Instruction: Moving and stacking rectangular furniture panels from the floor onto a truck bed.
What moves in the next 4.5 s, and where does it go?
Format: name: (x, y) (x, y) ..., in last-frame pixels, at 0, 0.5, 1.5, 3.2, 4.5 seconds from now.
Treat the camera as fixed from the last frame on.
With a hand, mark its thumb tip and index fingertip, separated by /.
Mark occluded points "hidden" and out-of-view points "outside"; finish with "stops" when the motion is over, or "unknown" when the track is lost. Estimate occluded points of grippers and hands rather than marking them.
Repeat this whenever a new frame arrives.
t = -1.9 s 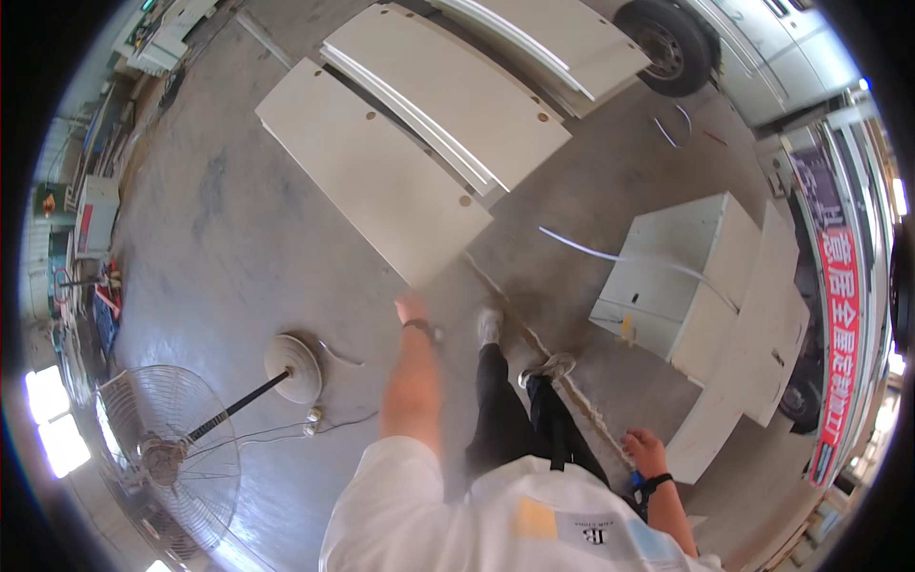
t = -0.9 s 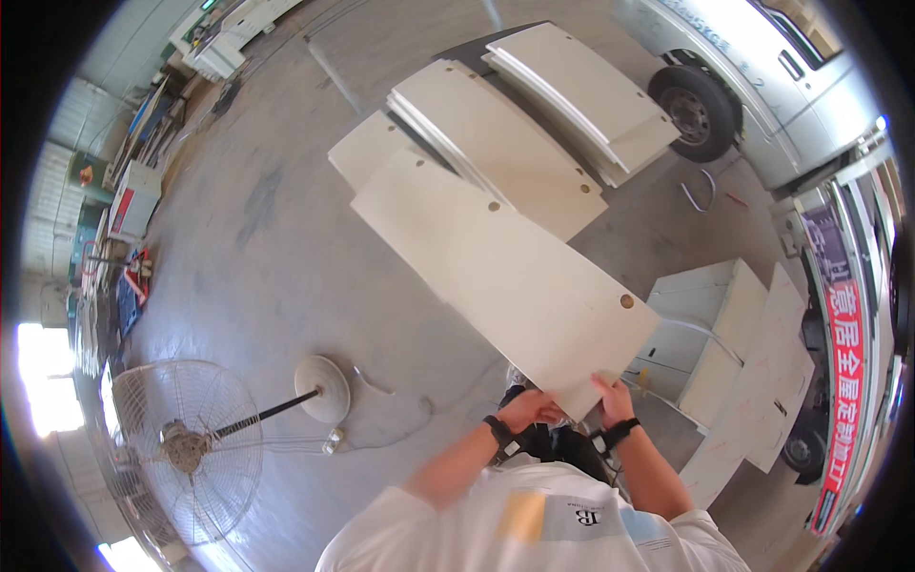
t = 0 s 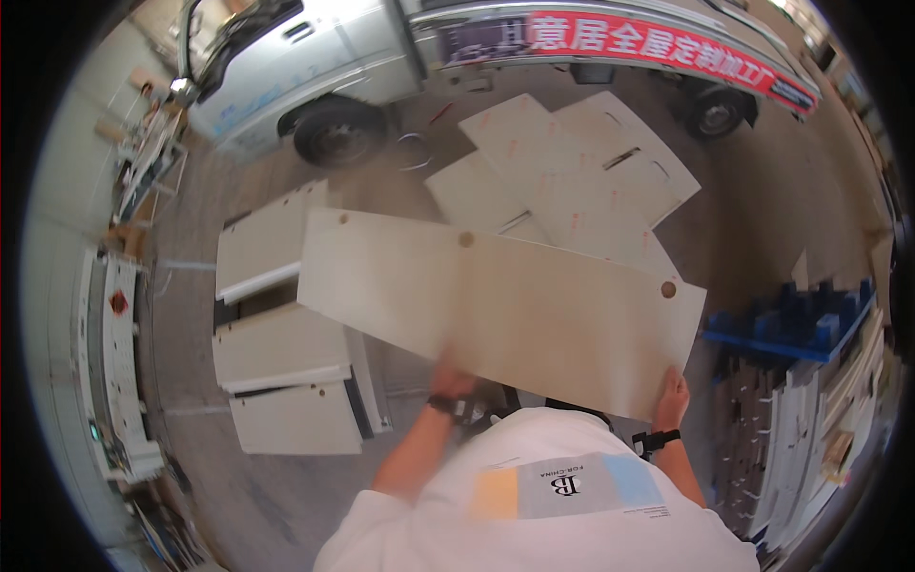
cream panel with three hinge holes: (500, 315) (588, 227) (575, 232) (628, 218) (628, 218)
white packing strap: (515, 222) hidden hidden (515, 238) (598, 143)
left hand: (452, 341)/(463, 328) (558, 236)/(558, 239) (509, 236)/(494, 216) (450, 268)/(454, 273) (485, 177)/(482, 171)
right hand: (670, 367)/(663, 371) (671, 355)/(658, 366) (680, 339)/(660, 337) (708, 273)/(705, 286) (667, 133)/(664, 134)

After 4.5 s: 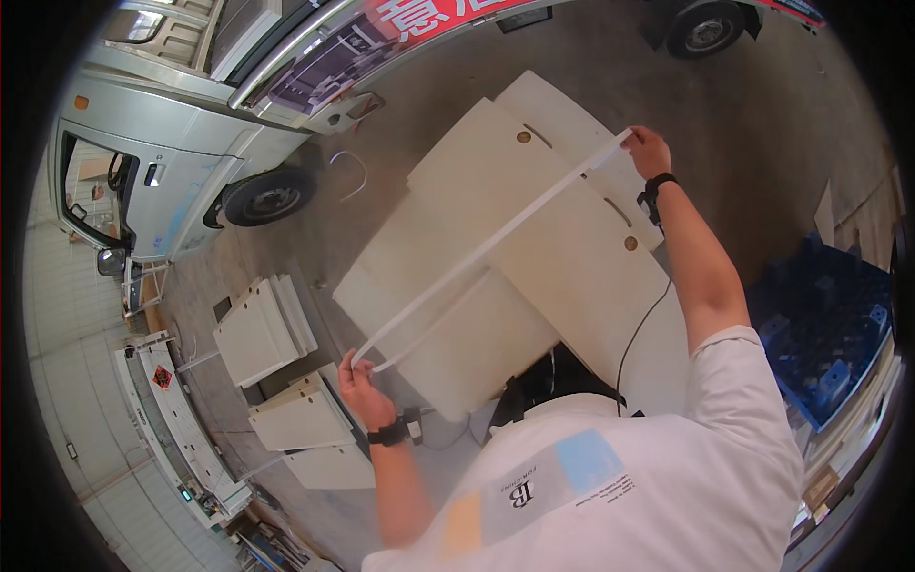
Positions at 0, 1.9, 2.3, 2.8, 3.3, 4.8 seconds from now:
cream panel with three hinge holes: (565, 243) (565, 243) (565, 243) (577, 283) (559, 267) (508, 210)
white packing strap: (493, 240) (428, 136) stops
left hand: (357, 361)/(353, 348) (502, 402)/(501, 392) (526, 405)/(524, 396) (525, 407)/(524, 398) (500, 410)/(499, 403) (399, 343)/(408, 344)
right hand: (630, 131)/(626, 128) (746, 335)/(743, 330) (729, 374)/(724, 367) (673, 385)/(669, 382) (653, 390)/(653, 380) (542, 320)/(543, 302)

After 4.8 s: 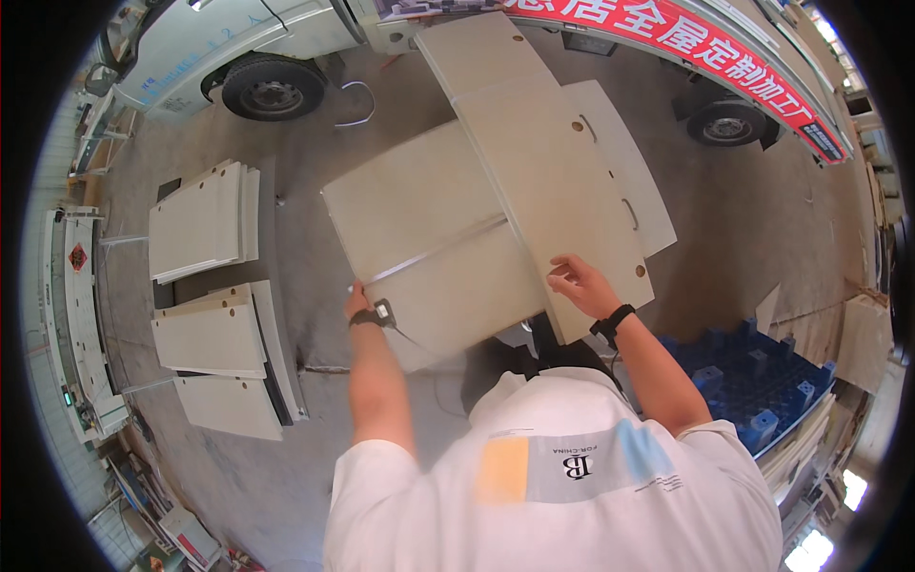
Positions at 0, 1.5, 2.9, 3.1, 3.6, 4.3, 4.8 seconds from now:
white packing strap: (436, 250) (552, 191) (526, 207) (536, 205) (579, 168) (576, 192) (576, 192)
left hand: (357, 277)/(363, 282) (402, 230)/(395, 211) (420, 237)/(412, 227) (433, 238)/(425, 222) (452, 234)/(438, 222) (503, 259)/(493, 245) (476, 303)/(477, 295)
right hand: (556, 274)/(557, 261) (669, 163)/(666, 161) (598, 178)/(598, 178) (606, 175)/(606, 177) (614, 184)/(616, 185) (624, 269)/(622, 277) (622, 283)/(624, 294)

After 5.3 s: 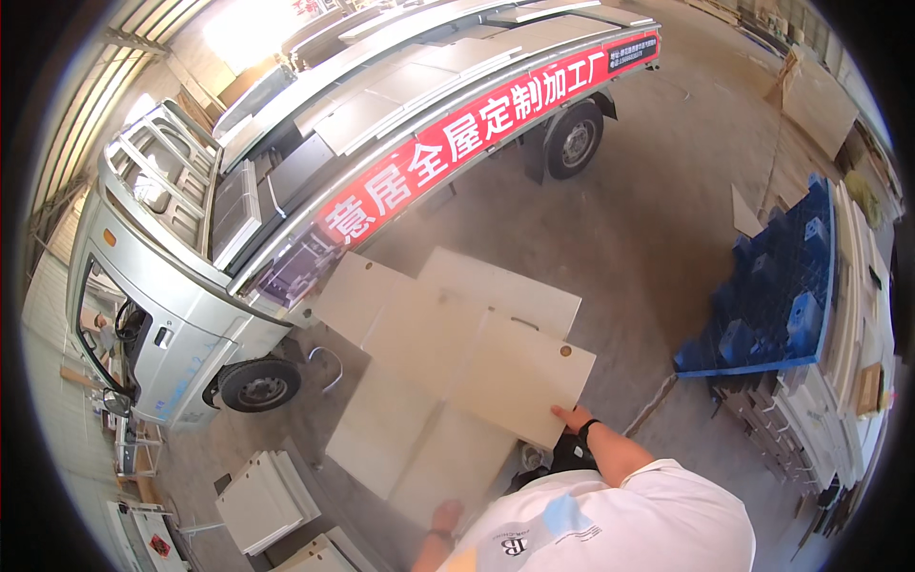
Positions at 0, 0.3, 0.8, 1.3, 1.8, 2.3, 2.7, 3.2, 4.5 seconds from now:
cream panel with three hinge holes: (450, 347) (451, 350) (472, 370) (532, 388) (582, 299) (643, 206) (650, 98) (657, 48) (611, 11)
white packing strap: (383, 310) (383, 310) (396, 323) (407, 346) (448, 305) (498, 214) (547, 90) (594, 53) (583, 34)
white packing strap: (469, 353) (469, 353) (488, 364) (573, 397) (620, 297) (673, 203) (681, 108) (678, 60) (618, 20)
left hand: (460, 502)/(462, 502) (454, 508)/(455, 507) (476, 467)/(475, 463) (441, 396)/(457, 388) (467, 366)/(482, 348) (554, 235)/(563, 223) (588, 123)/(595, 119) (623, 66)/(625, 64) (615, 36)/(622, 43)
right hand: (552, 404)/(554, 404) (555, 402)/(557, 400) (586, 436)/(587, 433) (711, 420)/(694, 422) (749, 313)/(735, 320) (756, 215)/(747, 210) (760, 151)/(751, 148) (736, 91)/(728, 92) (643, 14)/(644, 19)

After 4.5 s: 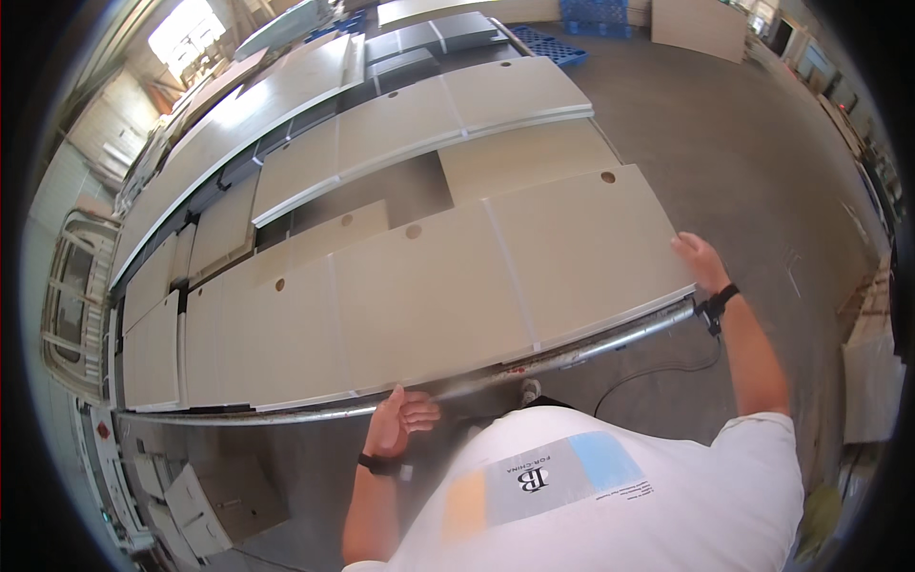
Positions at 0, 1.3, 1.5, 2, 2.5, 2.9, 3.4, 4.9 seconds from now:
cream panel with three hinge holes: (429, 297) (344, 372) (344, 372) hidden hidden hidden hidden hidden
white packing strap: (337, 322) (372, 280) hidden hidden hidden hidden hidden hidden
white packing strap: (512, 275) (529, 238) hidden hidden hidden hidden hidden hidden
left hand: (389, 384)/(420, 392) (415, 505)/(414, 499) (410, 538)/(413, 534) (395, 569)/(397, 565) outside outside outside (203, 559)/(204, 560)
right hand: (676, 240)/(674, 244) (553, 373)/(551, 362) (493, 429)/(501, 419) (389, 450)/(402, 455) (252, 532)/(259, 529) (265, 535)/(270, 531) (243, 543)/(247, 543) (214, 562)/(221, 565)

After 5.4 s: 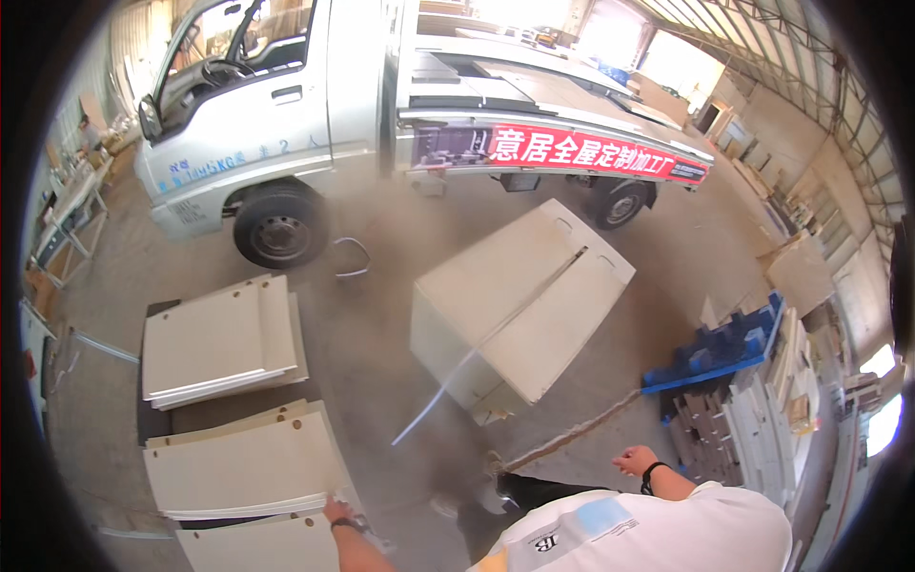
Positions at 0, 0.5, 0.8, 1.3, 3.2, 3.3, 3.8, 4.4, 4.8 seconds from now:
cream panel with hinge holes and red markings: (243, 465) (247, 466) (252, 476) (297, 524) (526, 289) stops
cream panel with three hinge holes: hidden hidden hidden (249, 464) (249, 464) (249, 464) (246, 473) (294, 511) (319, 492)
left hand: (324, 488)/(334, 493) (320, 479)/(331, 479) (357, 510)/(353, 506) (426, 526)/(427, 525) (442, 472)/(436, 469) (428, 480)/(422, 479) (332, 494)/(328, 491) (430, 505)/(431, 499) (416, 512)/(420, 500)
right hand: (617, 459)/(622, 464) (606, 469)/(610, 471) (594, 468)/(597, 468) (462, 489)/(436, 478) (612, 371)/(607, 373) (608, 373)/(604, 376) (580, 416)/(579, 416) (493, 439)/(491, 433) (456, 453)/(451, 455)

